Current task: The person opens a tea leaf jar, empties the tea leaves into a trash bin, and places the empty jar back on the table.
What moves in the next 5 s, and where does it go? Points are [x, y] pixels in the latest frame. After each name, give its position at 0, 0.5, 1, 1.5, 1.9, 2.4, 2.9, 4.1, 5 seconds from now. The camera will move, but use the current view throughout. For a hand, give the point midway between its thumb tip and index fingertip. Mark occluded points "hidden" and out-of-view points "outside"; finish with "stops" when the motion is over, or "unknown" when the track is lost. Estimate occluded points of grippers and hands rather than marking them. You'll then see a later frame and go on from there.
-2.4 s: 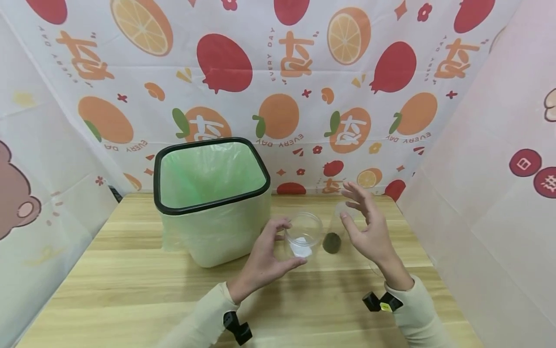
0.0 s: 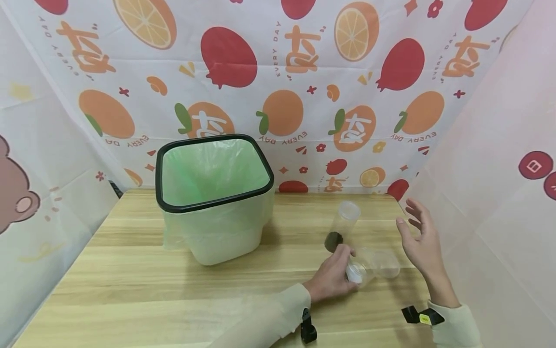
wide clear plastic jar with white label: [361, 268] [370, 270] [373, 267] [369, 267] [370, 274] stops
left hand: [343, 273] [349, 274] [356, 273] [352, 273] [335, 271] [317, 271] [299, 274] [268, 276] [258, 270]
right hand: [390, 209] [395, 209] [397, 210] [395, 208] [383, 207] [365, 207] [350, 210] [332, 217] [333, 207]

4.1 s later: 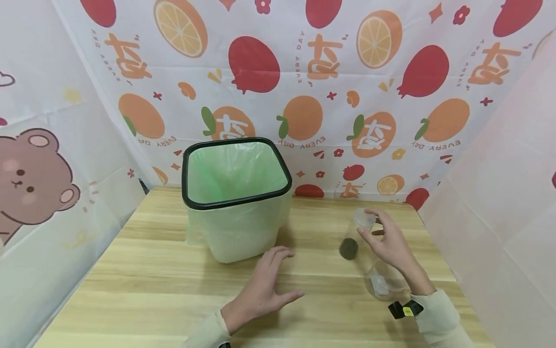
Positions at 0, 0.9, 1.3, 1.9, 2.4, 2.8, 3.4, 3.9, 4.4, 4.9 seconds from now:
tall clear tea jar: [356, 234] [356, 227] [348, 221] [332, 227] [316, 237] [309, 243] [302, 246] [304, 252] [302, 262] [297, 255]
small translucent jar lid: [365, 217] [367, 209] [360, 203] [348, 206] [336, 214] [333, 221] [326, 228] [332, 238] [325, 248] [320, 242]
dark tea leaves: [348, 248] [344, 243] [336, 238] [315, 245] [297, 256] [288, 263] [282, 260] [283, 265] [282, 274] [274, 265]
left hand: [284, 275] [274, 268] [271, 264] [276, 259] [280, 255] [284, 255] [284, 255] [281, 260] [284, 278] [279, 267]
right hand: [349, 221] [350, 211] [344, 204] [332, 207] [320, 215] [315, 219] [305, 229] [304, 235] [296, 247] [307, 245]

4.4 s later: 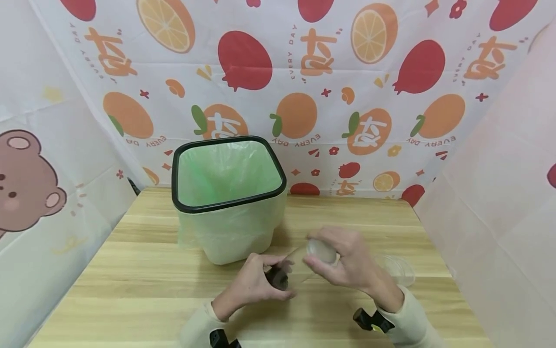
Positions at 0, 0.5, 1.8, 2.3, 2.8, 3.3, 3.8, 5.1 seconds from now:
tall clear tea jar: [298, 265] [293, 256] [293, 254] [294, 255] [295, 258] [291, 259] [286, 255] [278, 248]
small translucent jar lid: [321, 251] [317, 243] [319, 242] [320, 241] [323, 243] [320, 247] [335, 234] [338, 248]
dark tea leaves: [277, 277] [270, 268] [267, 265] [268, 265] [269, 267] [264, 268] [261, 267] [257, 262]
left hand: [279, 282] [274, 270] [271, 265] [271, 265] [272, 267] [268, 268] [264, 267] [257, 261]
right hand: [291, 251] [303, 248] [299, 244] [295, 244] [296, 242] [298, 250] [313, 238] [316, 250]

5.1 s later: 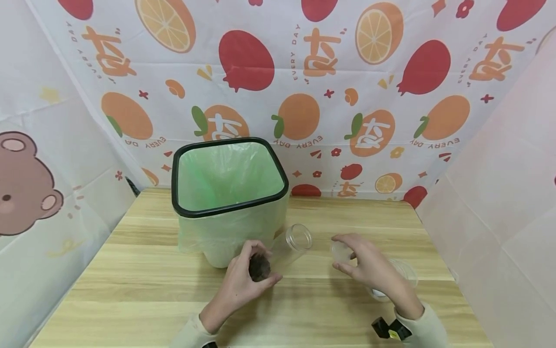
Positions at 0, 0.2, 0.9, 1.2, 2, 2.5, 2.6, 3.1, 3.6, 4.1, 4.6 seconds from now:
tall clear tea jar: [280, 252] [279, 252] [279, 256] [278, 256] [279, 258] [278, 257] [278, 257] [275, 253] [272, 247] [259, 238] [238, 223]
small translucent jar lid: [341, 252] [339, 258] [336, 271] [336, 273] [340, 277] stops
dark tea leaves: [259, 267] [258, 267] [257, 269] [256, 270] [257, 272] [256, 271] [256, 271] [252, 267] [248, 263] [234, 257] [211, 253]
left hand: [259, 265] [258, 265] [255, 267] [255, 268] [256, 269] [256, 268] [256, 268] [253, 264] [252, 260] [239, 251] [215, 241]
right hand: [318, 253] [317, 256] [315, 268] [316, 271] [322, 279] [321, 276] [320, 274] [321, 262] [322, 250] [323, 238] [319, 229]

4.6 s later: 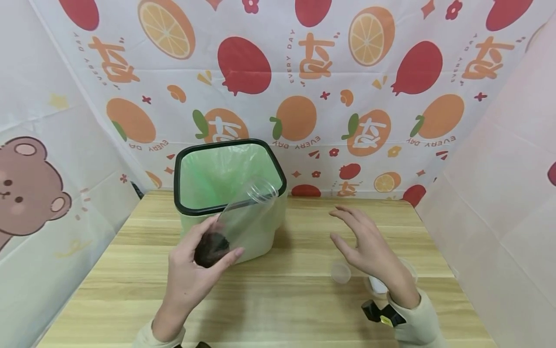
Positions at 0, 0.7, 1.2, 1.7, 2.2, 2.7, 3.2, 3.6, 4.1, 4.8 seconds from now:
tall clear tea jar: [237, 220] [202, 205] [183, 204] [171, 204] [169, 204] [169, 202] [171, 200] [176, 196] [181, 192] [187, 191]
dark tea leaves: [211, 249] [177, 245] [146, 238] [138, 230] [138, 228] [144, 219] [205, 193] [205, 195] [209, 198] [211, 199]
left hand: [215, 238] [177, 230] [150, 216] [137, 216] [130, 213] [131, 206] [135, 198] [140, 192] [148, 186] [159, 181]
right hand: [317, 226] [313, 221] [315, 221] [315, 222] [311, 221] [301, 215] [290, 210] [274, 202] [236, 199] [195, 196]

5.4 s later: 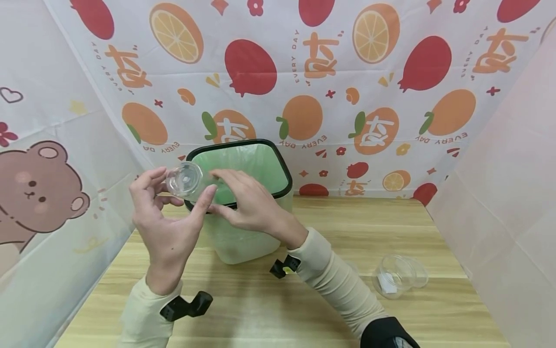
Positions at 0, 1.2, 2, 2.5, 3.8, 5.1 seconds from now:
tall clear tea jar: [196, 188] [257, 147] [260, 155] [260, 153] [256, 154] [244, 175]
left hand: [171, 178] [146, 209] [147, 213] [147, 214] [148, 216] [174, 194]
right hand: [193, 192] [242, 147] [242, 157] [244, 155] [241, 157] [228, 173]

